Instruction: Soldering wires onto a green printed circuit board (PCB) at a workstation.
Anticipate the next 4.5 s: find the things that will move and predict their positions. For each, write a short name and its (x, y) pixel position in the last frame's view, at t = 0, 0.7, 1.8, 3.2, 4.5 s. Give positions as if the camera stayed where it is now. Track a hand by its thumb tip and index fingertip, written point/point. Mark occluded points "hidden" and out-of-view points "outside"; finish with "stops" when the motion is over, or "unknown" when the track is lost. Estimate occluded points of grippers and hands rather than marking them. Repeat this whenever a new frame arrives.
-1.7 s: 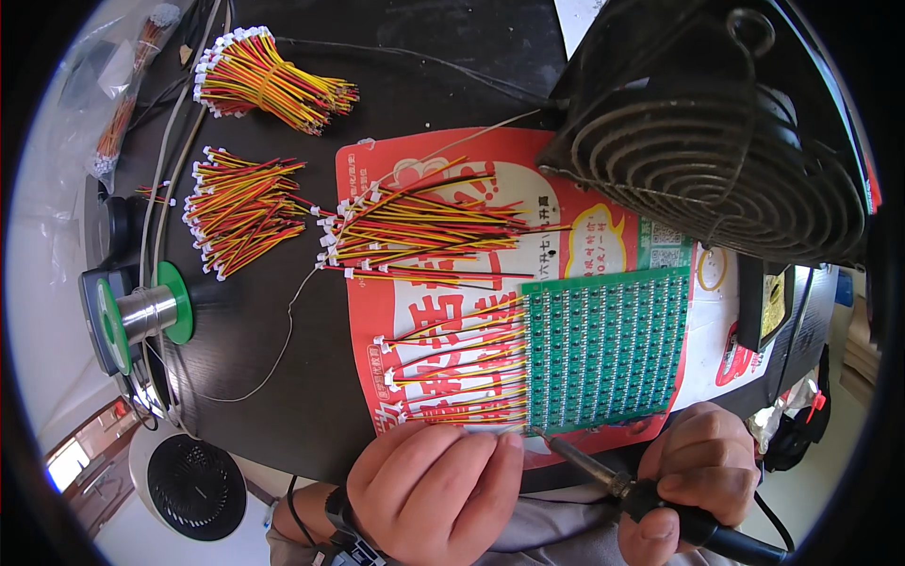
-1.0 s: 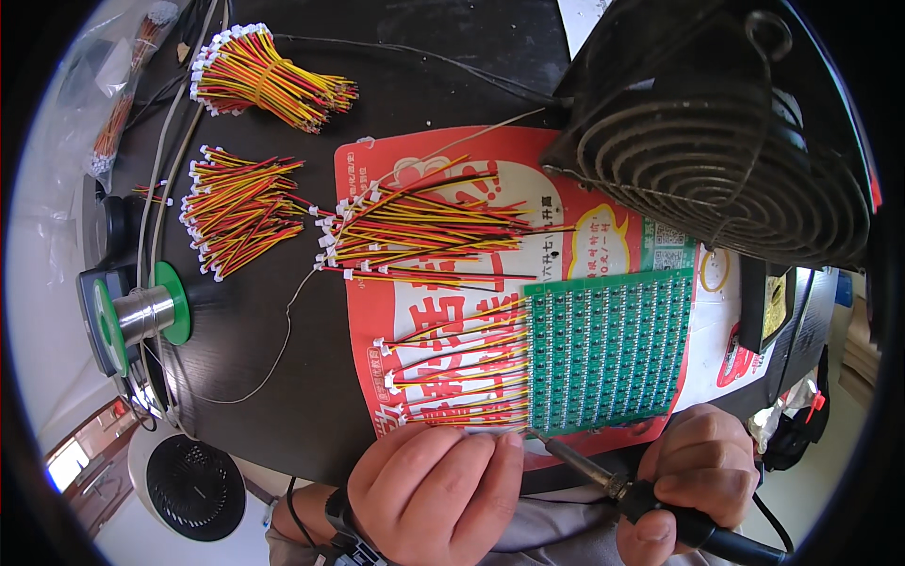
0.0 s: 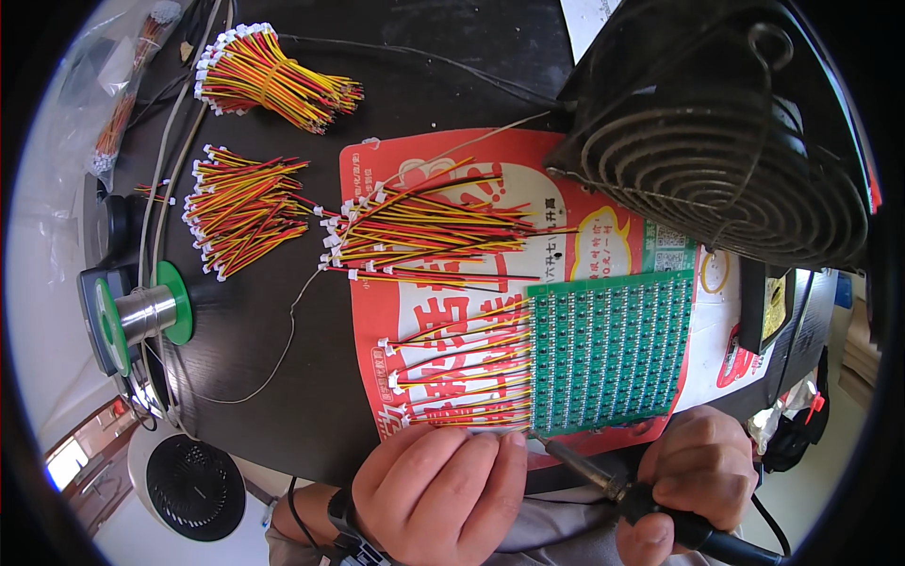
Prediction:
soldering iron with black handle: (639, 502) (640, 502) (670, 515) (661, 508) (846, 406)
red-yellow-black lead with white connector: (509, 429) (508, 429) (520, 433) (502, 433) (492, 451)
left hand: (497, 455)/(509, 446) (510, 461)/(520, 448) (496, 460)/(521, 443) (490, 451)/(504, 444) (266, 334)/(260, 298)
right hand: (641, 533)/(678, 486) (640, 533)/(676, 488) (647, 549)/(686, 502) (657, 556)/(693, 491) unknown

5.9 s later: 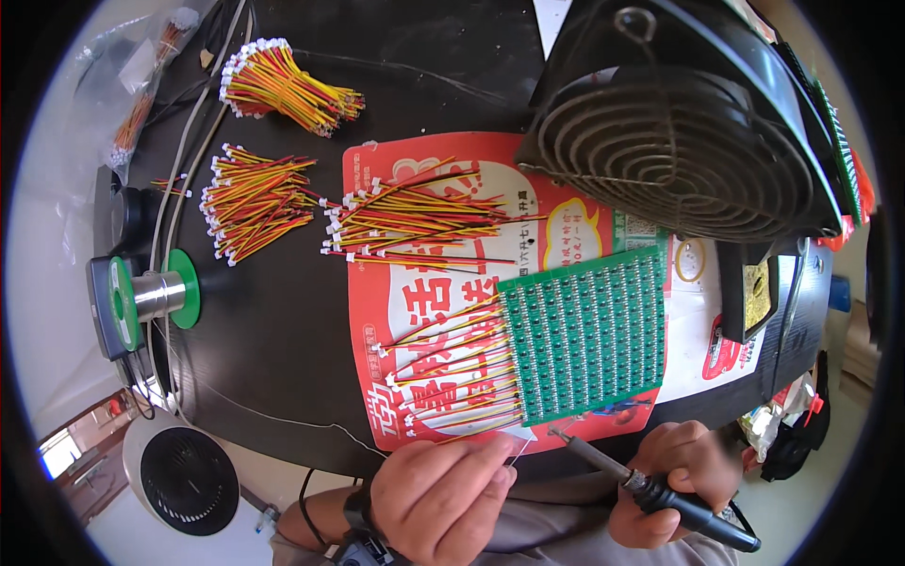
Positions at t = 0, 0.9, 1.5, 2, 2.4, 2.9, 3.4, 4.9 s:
soldering iron with black handle: (651, 492) (618, 492) (616, 492) (616, 493) (630, 490) (619, 488) stops
left hand: (504, 454)/(507, 462) (509, 453)/(497, 463) (516, 459)/(497, 464) (519, 456)/(500, 460) (520, 455)/(502, 458) (524, 452)/(510, 448) stops
right hand: (649, 525)/(684, 468) (602, 521)/(646, 478) (603, 523)/(646, 482) (600, 525)/(644, 485) (629, 528)/(667, 478) (611, 524)/(655, 474) (599, 524)/(648, 478) (606, 523)/(649, 480)

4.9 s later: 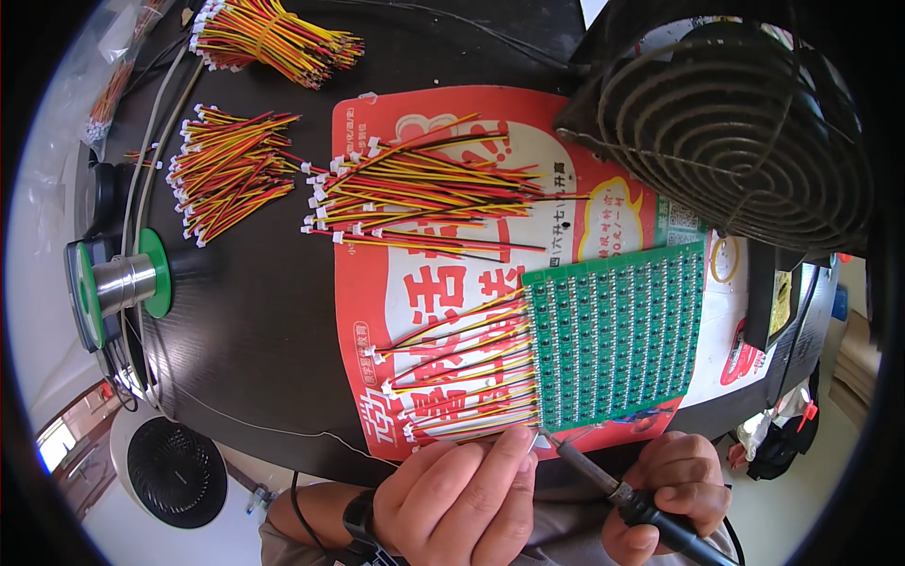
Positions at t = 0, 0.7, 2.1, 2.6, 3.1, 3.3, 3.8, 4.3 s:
soldering iron with black handle: (636, 507) (651, 511) (845, 326) (851, 337) (842, 322) (849, 327) (848, 347) (837, 356)
strand of solder wire: (327, 433) (329, 431) (321, 443) (315, 452) (250, 460) (262, 456) stops
left hand: (536, 461)/(526, 457) (544, 467)/(533, 462) (484, 501)/(493, 511) (486, 507)/(487, 511) (415, 449)/(408, 445) (426, 426)/(433, 427) (404, 427)/(416, 430) (404, 433)/(412, 434)
right hand: (624, 543)/(668, 496) (645, 554)/(681, 499) (824, 373)/(851, 333) (834, 386)/(856, 341) (826, 344)/(850, 318) (830, 342)/(862, 327) (822, 380)/(858, 356) (807, 408)/(851, 370)

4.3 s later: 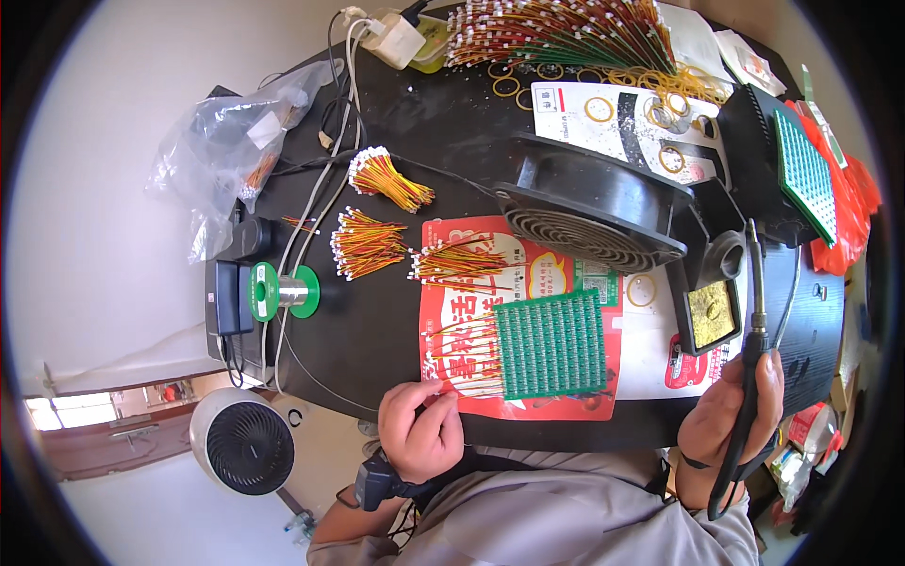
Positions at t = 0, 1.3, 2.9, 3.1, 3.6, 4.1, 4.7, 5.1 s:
soldering iron with black handle: (755, 347) (792, 327) (758, 332) (765, 333) (746, 424) (711, 432) (713, 415) (714, 435)
strand of solder wire: (353, 403) (415, 423) stops
red-yellow-black lead with white connector: hidden hidden hidden hidden hidden hidden (457, 287) (436, 281)
left hand: (446, 404)/(449, 398) (474, 397)/(468, 333) (426, 339)/(405, 278) (367, 270)/(355, 229) (461, 288)/(472, 245) (452, 296)/(476, 274) (414, 289)/(425, 262) (388, 278)/(403, 272)
right hand: (733, 395)/(774, 356) (772, 354)/(803, 330) (739, 365)/(767, 333) (749, 362)/(780, 337) (738, 487)/(778, 417) (698, 491)/(741, 436) (710, 476)/(749, 413) (695, 512)/(740, 448)

